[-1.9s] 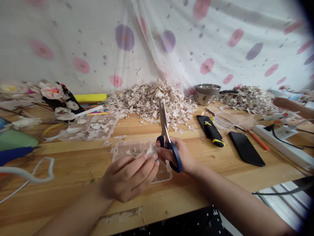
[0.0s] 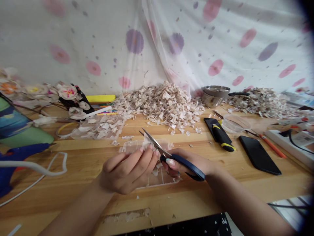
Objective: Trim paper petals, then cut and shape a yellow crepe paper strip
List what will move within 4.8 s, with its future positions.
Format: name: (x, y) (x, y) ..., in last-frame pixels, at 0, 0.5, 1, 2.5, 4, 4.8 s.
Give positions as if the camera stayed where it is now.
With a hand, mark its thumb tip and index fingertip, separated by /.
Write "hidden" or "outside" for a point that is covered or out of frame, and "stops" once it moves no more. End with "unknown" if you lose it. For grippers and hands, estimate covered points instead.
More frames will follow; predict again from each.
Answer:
white paper petal: (147, 142) (147, 142) (146, 141) (145, 148) (147, 153) (146, 154)
left hand: (150, 162)/(157, 156) (149, 160)/(156, 155) (146, 158)/(154, 153) (142, 143)/(144, 144) (146, 151)/(150, 153) (141, 150)/(142, 154)
right hand: (168, 164)/(173, 173) (167, 164)/(172, 172) (166, 166)/(170, 172) (161, 172)/(163, 172) (164, 174)/(160, 174) (167, 175)/(166, 173)

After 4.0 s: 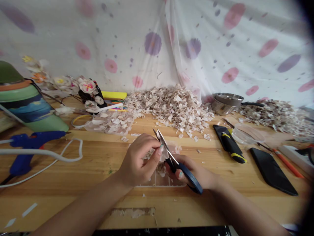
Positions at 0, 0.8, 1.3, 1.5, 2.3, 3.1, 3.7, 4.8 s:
blue-handled scissors: (173, 161) (176, 161) (176, 160) (176, 159) (187, 140) (188, 140) (195, 135) (190, 133)
white paper petal: (161, 152) (160, 153) (153, 151) (152, 151) (122, 115) hidden hidden hidden
left hand: (160, 150)/(164, 153) (155, 149)/(156, 153) (152, 146)/(152, 152) (152, 146)/(152, 153) (117, 113)/(120, 113) (109, 120)/(110, 116) (129, 130)/(139, 128) (135, 132)/(140, 130)
right hand: (177, 175)/(170, 175) (182, 176)/(176, 175) (178, 176)/(180, 175) (178, 173)/(181, 174) (183, 140)/(186, 152) (183, 139)/(185, 151) (189, 131)/(189, 143) (185, 129)/(184, 138)

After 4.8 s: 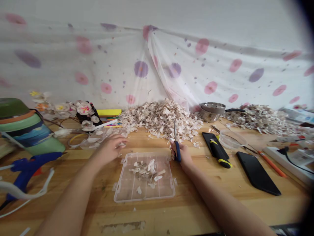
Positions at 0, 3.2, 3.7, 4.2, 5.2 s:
blue-handled scissors: (176, 143) (174, 141) (176, 142) (168, 147) (173, 143)
clear plastic compartment tray: (145, 176) hidden hidden hidden (148, 163)
right hand: (171, 141)/(172, 149) (169, 141)/(171, 147) (171, 139)/(172, 148) (167, 151)/(170, 154) (174, 145)/(175, 148)

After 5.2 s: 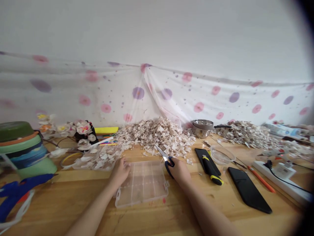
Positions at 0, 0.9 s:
blue-handled scissors: (167, 160) (177, 166)
clear plastic compartment tray: (142, 183) (146, 165)
left hand: (131, 162)/(130, 158) (150, 180)/(158, 176)
right hand: (168, 163)/(169, 165) (181, 168)/(181, 169)

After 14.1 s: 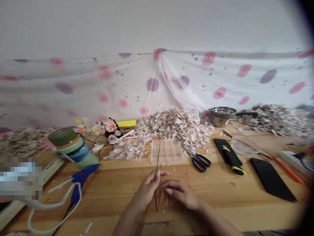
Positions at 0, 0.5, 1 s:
thin brown wire stem: (157, 174) (167, 172) (169, 173)
left hand: (161, 175)/(168, 177) (168, 168)/(172, 169) (171, 174)/(170, 172)
right hand: (167, 191)/(162, 194) (171, 185)/(170, 189) (171, 185)/(170, 190)

